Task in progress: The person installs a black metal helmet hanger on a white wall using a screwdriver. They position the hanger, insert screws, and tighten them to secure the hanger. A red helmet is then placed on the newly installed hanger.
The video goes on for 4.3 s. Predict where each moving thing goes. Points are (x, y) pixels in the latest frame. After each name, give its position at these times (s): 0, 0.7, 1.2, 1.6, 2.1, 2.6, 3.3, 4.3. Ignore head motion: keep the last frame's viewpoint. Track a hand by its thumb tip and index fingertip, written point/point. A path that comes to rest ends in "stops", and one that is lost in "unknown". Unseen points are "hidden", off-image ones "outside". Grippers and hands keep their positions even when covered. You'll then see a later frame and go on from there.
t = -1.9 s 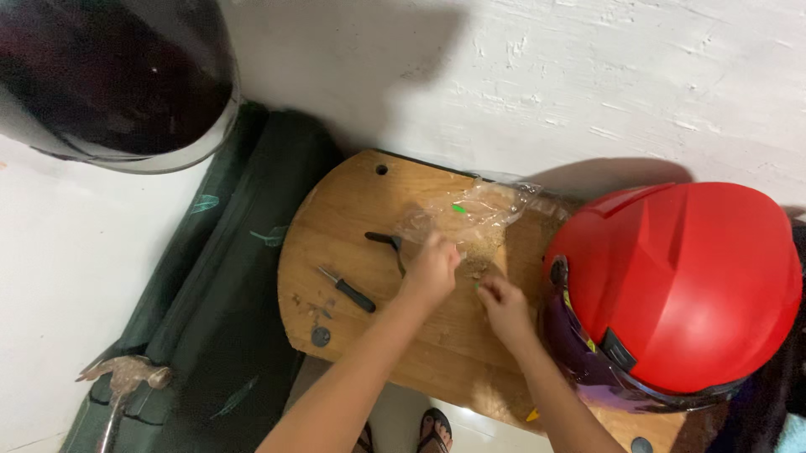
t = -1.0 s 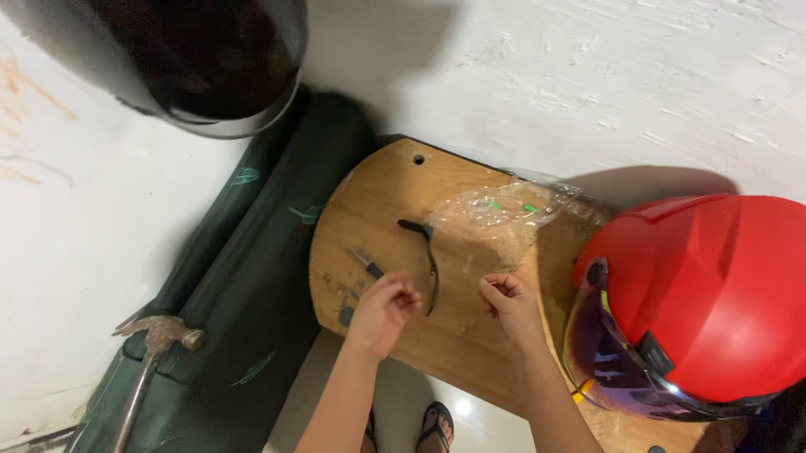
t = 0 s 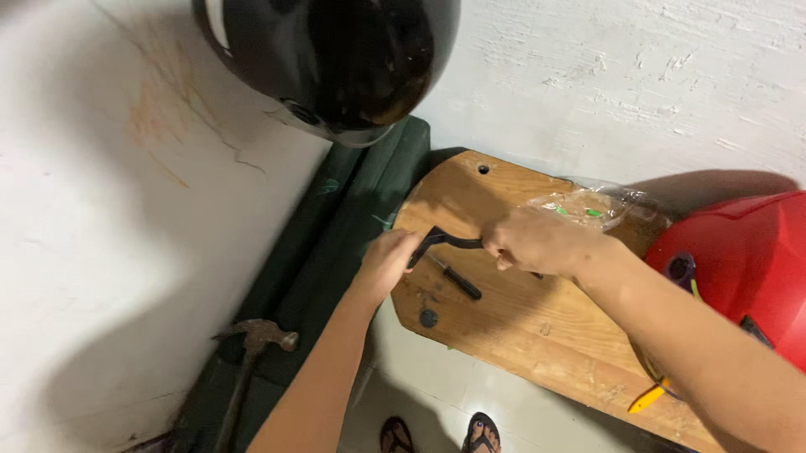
black metal helmet hanger: (463, 243) (383, 185) (367, 205) (334, 223) (379, 236) (414, 233) (469, 256) (231, 231)
small metal screw: (446, 269) (405, 232) hidden hidden hidden hidden hidden hidden
left hand: (416, 233)/(413, 254) (370, 219)/(399, 220) (393, 230)/(418, 228) (379, 234)/(405, 229) (407, 247)/(427, 241) (444, 238)/(465, 235) (479, 260)/(499, 248) (274, 209)/(262, 184)
right hand: (496, 266)/(502, 257) (410, 237)/(407, 231) (402, 241)/(405, 237) (386, 248)/(382, 238) (419, 248)/(421, 240) (475, 250)/(465, 241) (502, 261)/(499, 254) (293, 212)/(277, 185)

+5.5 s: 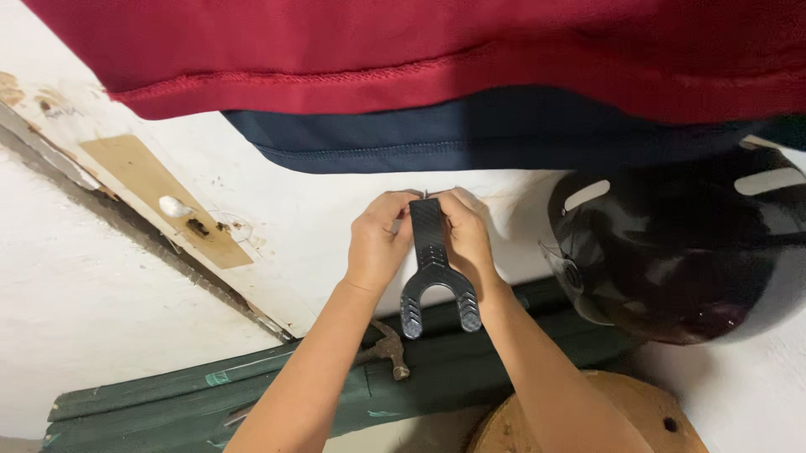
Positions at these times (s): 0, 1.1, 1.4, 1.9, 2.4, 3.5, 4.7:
black metal helmet hanger: (432, 255) (447, 248) (447, 247) (447, 242) (442, 228) (436, 182) (432, 214)
left hand: (414, 211)/(415, 198) (421, 209)/(419, 200) (423, 211)/(419, 201) (420, 210)/(420, 196) (414, 203)/(418, 180) (415, 179)/(417, 185) (422, 187)/(419, 189)
right hand: (424, 212)/(423, 208) (422, 219)/(419, 205) (425, 221)/(420, 206) (425, 219)/(421, 205) (438, 206)/(434, 193) (432, 172)/(441, 176) (436, 217)/(418, 191)

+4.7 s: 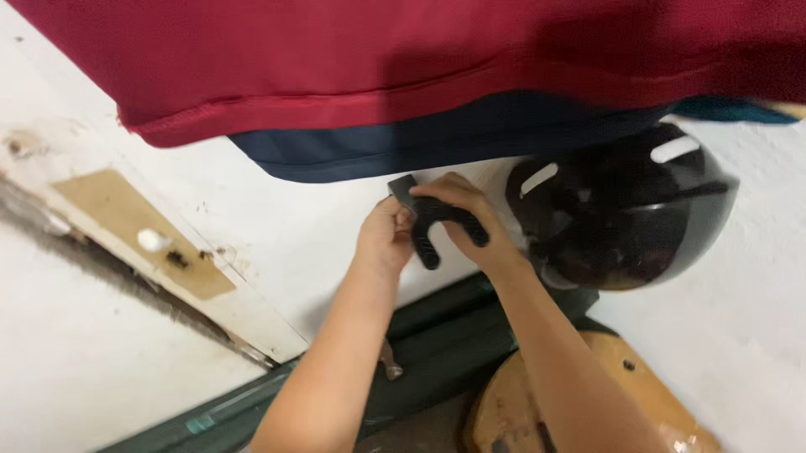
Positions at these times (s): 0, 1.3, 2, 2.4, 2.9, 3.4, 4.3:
black metal helmet hanger: (426, 209) (489, 175) (478, 169) (475, 182) (460, 182) (436, 165) (427, 103)
black-handled screwdriver: hidden (554, 416) (554, 416) (554, 416) (554, 416) (530, 318) (446, 234)
claw hammer: (389, 361) (422, 309) (417, 309) (376, 346) (386, 370) stops
left hand: (405, 187)/(403, 190) (448, 164)/(450, 163) (435, 166)/(445, 161) (432, 174)/(445, 169) (420, 179)/(430, 177) (414, 173)/(421, 169) (411, 134)/(420, 130)
right hand: (436, 208)/(418, 187) (473, 281)/(465, 268) (452, 281)/(451, 272) (354, 337)/(395, 348) (519, 380)/(524, 370) (533, 323)/(531, 312) (460, 204)/(457, 195)

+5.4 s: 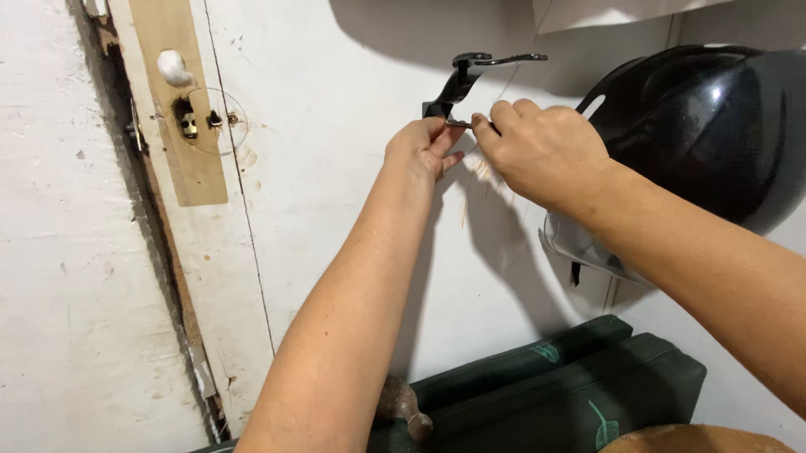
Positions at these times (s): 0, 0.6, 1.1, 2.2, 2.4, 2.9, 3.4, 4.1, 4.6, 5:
black-handled screwdriver: (486, 127) (473, 130) (469, 134) (452, 141) (464, 137) (455, 137) (472, 135) (479, 138) (469, 134) (464, 128)
small metal screw: (448, 123) (441, 120) hidden hidden hidden hidden hidden hidden hidden (425, 118)
left hand: (439, 122)/(445, 119) (444, 131)/(453, 122) (445, 119)/(457, 124) (443, 123)/(443, 126) (447, 122)/(448, 126) (441, 124)/(444, 126) (444, 124)/(445, 125) (446, 121)/(448, 128) (450, 123)/(452, 126) (392, 131)/(397, 126)
right hand: (500, 137)/(483, 112) (504, 146)/(488, 112) (498, 147)/(487, 117) (497, 153)/(497, 145) (494, 140)/(500, 150) (492, 154)/(497, 144) (491, 144)/(501, 141) (502, 150)/(509, 150) (505, 152)/(511, 141) (475, 125)/(493, 135)

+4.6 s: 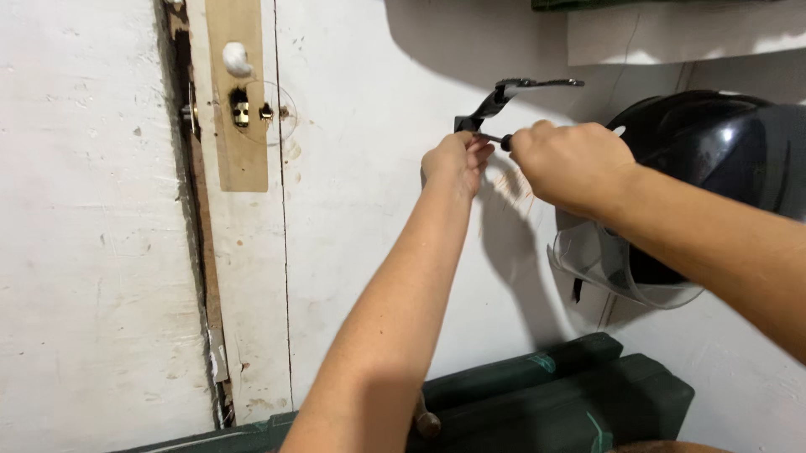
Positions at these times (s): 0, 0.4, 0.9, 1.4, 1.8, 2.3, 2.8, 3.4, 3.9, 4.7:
black metal helmet hanger: (492, 103) (483, 102) (488, 92) stops
black-handled screwdriver: (508, 142) (503, 136) (510, 134) (503, 139) (501, 133) (504, 137) (500, 146) (495, 132) (499, 135) (500, 137)
left hand: (474, 134)/(476, 137) (425, 136)/(429, 132) (450, 115)/(460, 107) (450, 120)/(454, 112) (452, 117)/(456, 112) (454, 118)/(455, 119) (454, 119)/(456, 117) (451, 117)/(455, 111) stops
right hand: (532, 162)/(538, 152) (509, 135)/(522, 146) (518, 153)/(527, 147) (511, 137)/(516, 157) (520, 146)/(531, 139) (508, 140)/(527, 137) (508, 147)/(522, 147) (518, 144)/(522, 135) (511, 157)/(513, 129) (517, 155)/(521, 143)

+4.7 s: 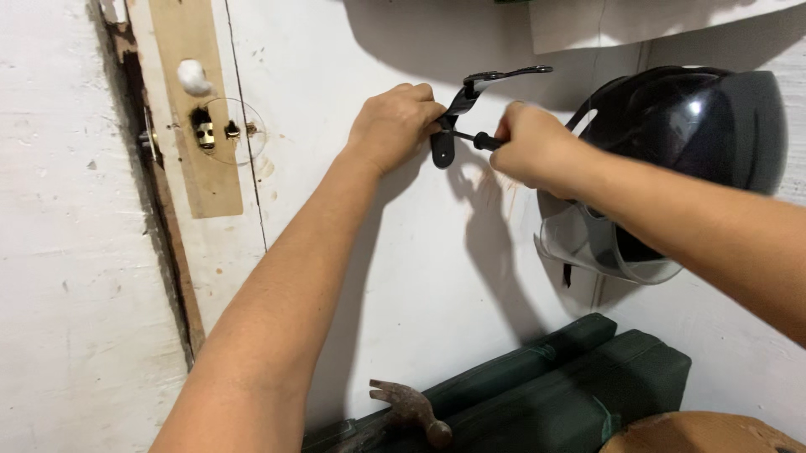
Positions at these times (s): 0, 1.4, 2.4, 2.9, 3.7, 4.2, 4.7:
right hand: (503, 158)/(505, 145) (497, 141)/(501, 147) (500, 164)/(503, 148) (484, 128)/(498, 133) (490, 139)/(497, 164) (512, 141)/(508, 126) (511, 140)/(521, 134)

